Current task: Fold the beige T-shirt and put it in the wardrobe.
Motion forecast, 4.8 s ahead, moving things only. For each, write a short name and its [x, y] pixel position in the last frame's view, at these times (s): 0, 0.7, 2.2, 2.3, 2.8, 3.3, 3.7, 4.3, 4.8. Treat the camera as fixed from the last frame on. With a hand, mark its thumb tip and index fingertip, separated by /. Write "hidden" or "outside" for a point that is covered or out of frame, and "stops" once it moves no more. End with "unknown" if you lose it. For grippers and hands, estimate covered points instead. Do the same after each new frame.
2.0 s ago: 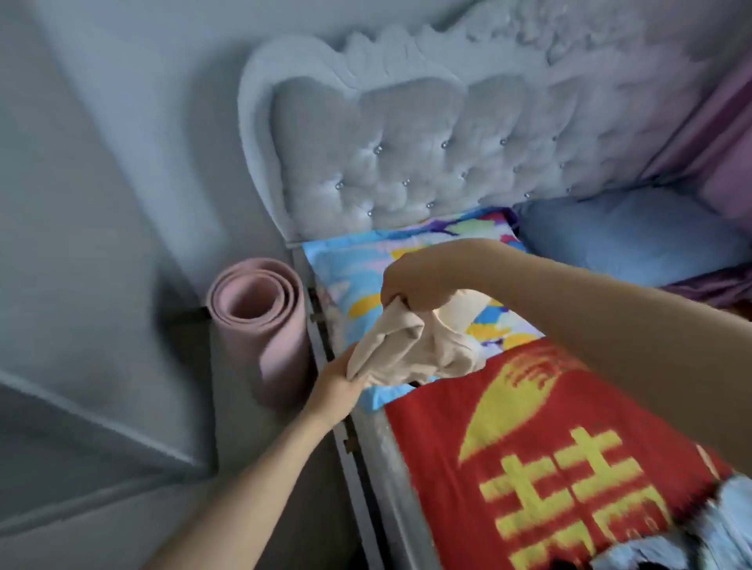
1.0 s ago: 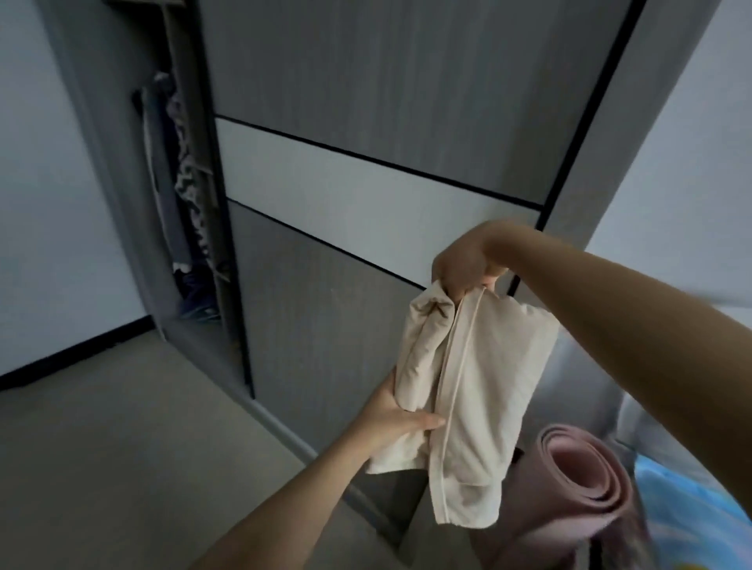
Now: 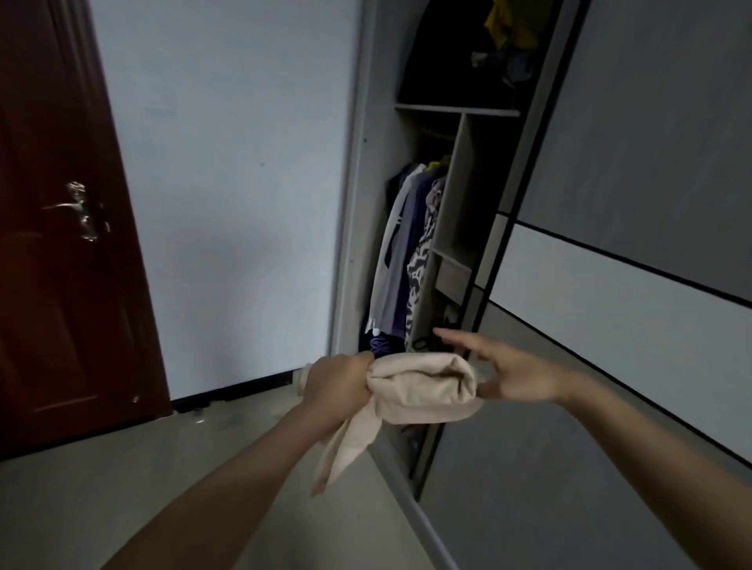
beige T-shirt: [394, 394] [359, 274] hidden [504, 197] [503, 231] [502, 224] [504, 232] stops
left hand: [370, 371]/[367, 368] [355, 283]/[356, 271] unknown
right hand: [459, 394]/[431, 326] [351, 305]/[384, 278] unknown

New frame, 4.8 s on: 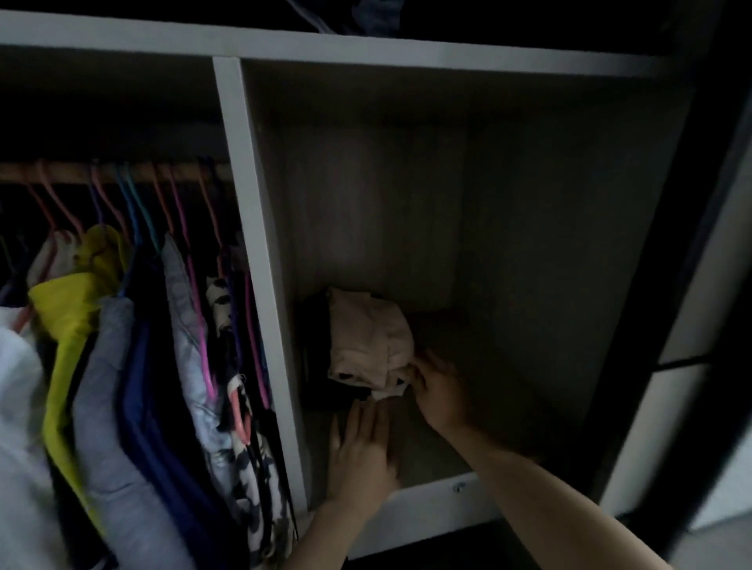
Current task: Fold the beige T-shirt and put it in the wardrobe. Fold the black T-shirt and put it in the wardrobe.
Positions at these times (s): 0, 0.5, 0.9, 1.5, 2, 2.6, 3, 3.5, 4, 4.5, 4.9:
left hand: [400, 467]/[386, 407] outside/[453, 522] outside unknown
right hand: [412, 370]/[410, 346] outside outside unknown

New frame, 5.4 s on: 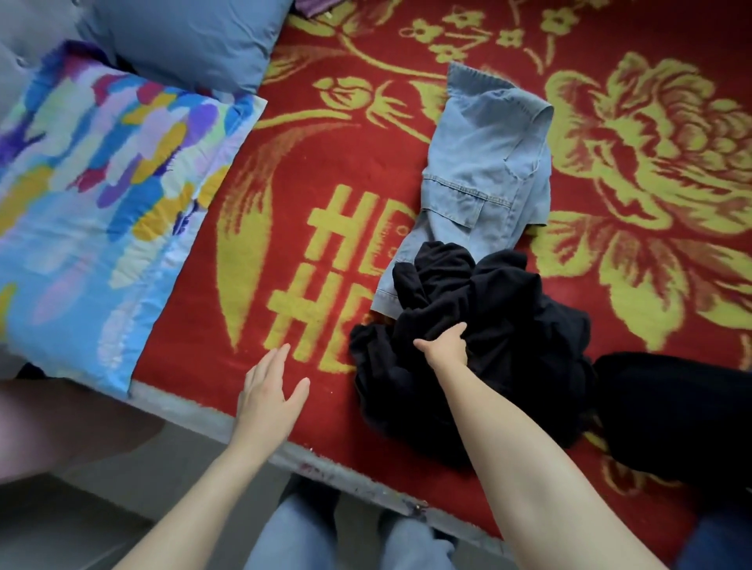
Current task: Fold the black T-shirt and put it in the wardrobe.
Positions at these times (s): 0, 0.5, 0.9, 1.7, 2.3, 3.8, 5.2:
black T-shirt: [470, 350] [431, 385] [466, 391] hidden outside [282, 64] [279, 287]
left hand: [305, 374]/[285, 337] [346, 312]/[334, 242] [688, 164]/outside unknown
right hand: [420, 341]/[454, 331] [521, 284]/[515, 299] unknown

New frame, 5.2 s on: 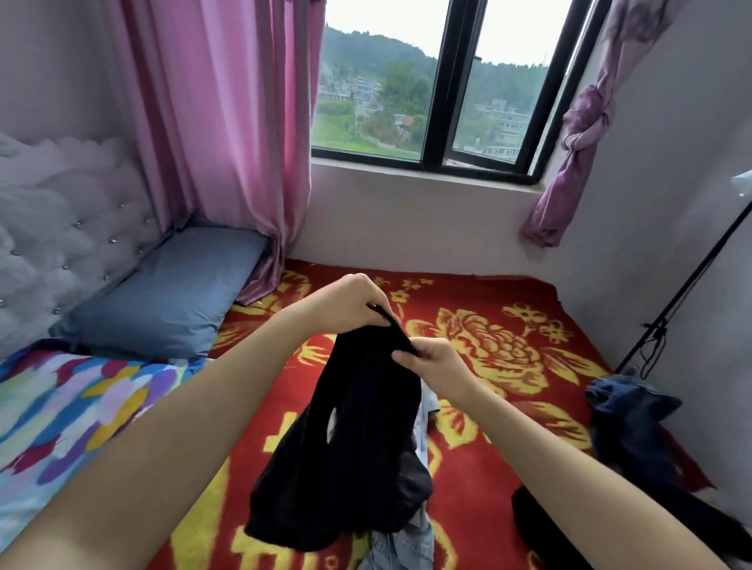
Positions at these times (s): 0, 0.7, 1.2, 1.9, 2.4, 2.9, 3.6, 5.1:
black T-shirt: [353, 441] [428, 340] [432, 430] [248, 480] outside [181, 530] [256, 539] outside
left hand: [384, 318]/[390, 320] [405, 424]/[355, 372] [313, 413]/[323, 397] [41, 382]/[39, 382] outside [75, 317]/[49, 333] [159, 546]/[125, 524] [251, 510]/[263, 466]
right hand: [393, 359]/[392, 363] [465, 210]/[456, 218] [526, 286]/[522, 290] [433, 349]/[441, 349] [419, 358]/[429, 367] [391, 350]/[405, 363] [346, 523]/[366, 510] [306, 526]/[314, 498]

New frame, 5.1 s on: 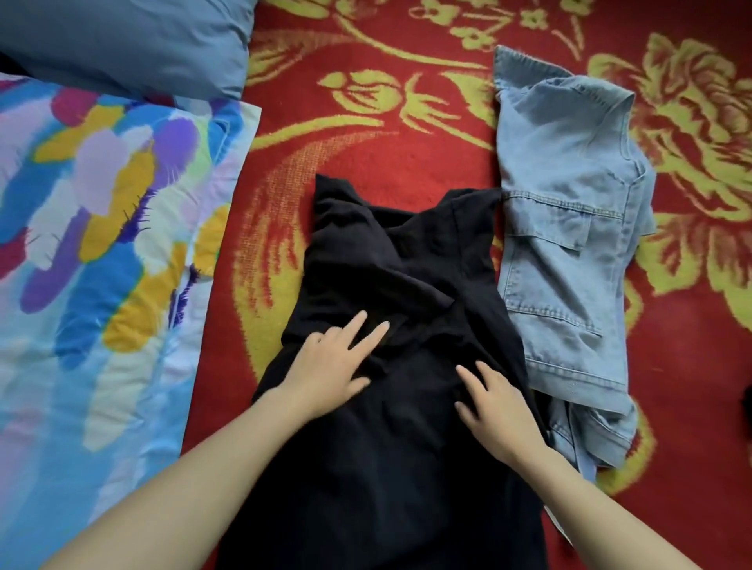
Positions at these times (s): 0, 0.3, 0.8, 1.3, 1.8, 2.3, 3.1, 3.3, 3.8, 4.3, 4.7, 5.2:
black T-shirt: [388, 405] [386, 386] [386, 386] [398, 333] [391, 305] [384, 356] [383, 400] [386, 407] [383, 431] [385, 438] [380, 449] [380, 449]
left hand: [372, 371]/[384, 312] [300, 371]/[299, 321] [313, 220]/[298, 211] [322, 166]/[326, 154] [299, 130]/[322, 125] [284, 230]/[294, 201] [259, 418]/[273, 419] [251, 444]/[270, 447] outside outside/[304, 534] [349, 489]/[334, 430] [311, 382]/[300, 332]
right hand: [453, 394]/[458, 354] [466, 375]/[468, 340] [490, 210]/[502, 204] [497, 189]/[496, 158] [525, 165]/[521, 157] [532, 260]/[534, 259] [536, 413]/[531, 436] [541, 434]/[540, 461] outside outside/[484, 556] [435, 484]/[446, 437] [480, 376]/[494, 330]

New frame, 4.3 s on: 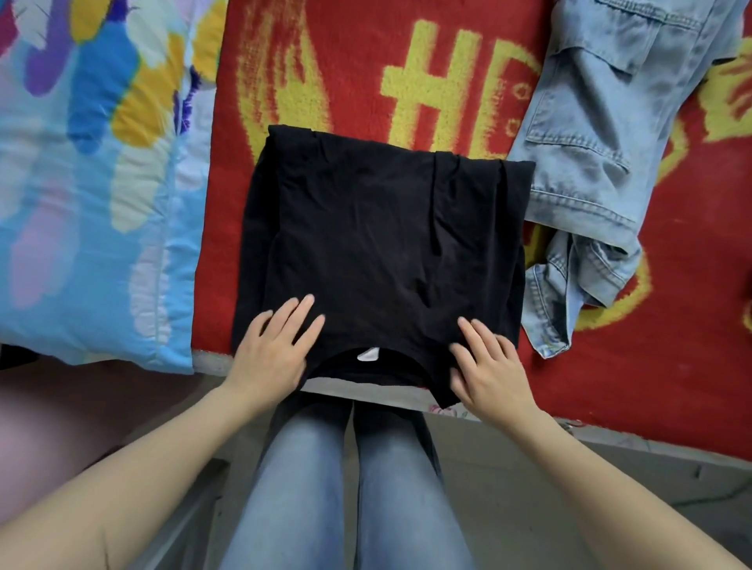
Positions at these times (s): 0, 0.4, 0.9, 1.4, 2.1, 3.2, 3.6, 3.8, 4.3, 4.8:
black T-shirt: [385, 259] [379, 263] [379, 263] [379, 262] [377, 198] [378, 283] [377, 284] [376, 289] [359, 278] [355, 279]
left hand: [291, 352]/[309, 322] [350, 296]/[338, 244] [318, 204]/[308, 155] [319, 167]/[313, 139] [256, 113]/[225, 72] [189, 357]/[222, 328] [359, 268]/[347, 213] [335, 247]/[313, 225] [287, 216]/[258, 221] [305, 230]/[293, 217]
right hand: [458, 369]/[462, 356] [427, 298]/[444, 266] [487, 210]/[512, 169] [475, 199]/[483, 143] [526, 173]/[544, 153] [552, 350]/[545, 336] [403, 272]/[418, 230] [444, 253]/[465, 234] [463, 238]/[479, 230] [434, 235]/[429, 227]

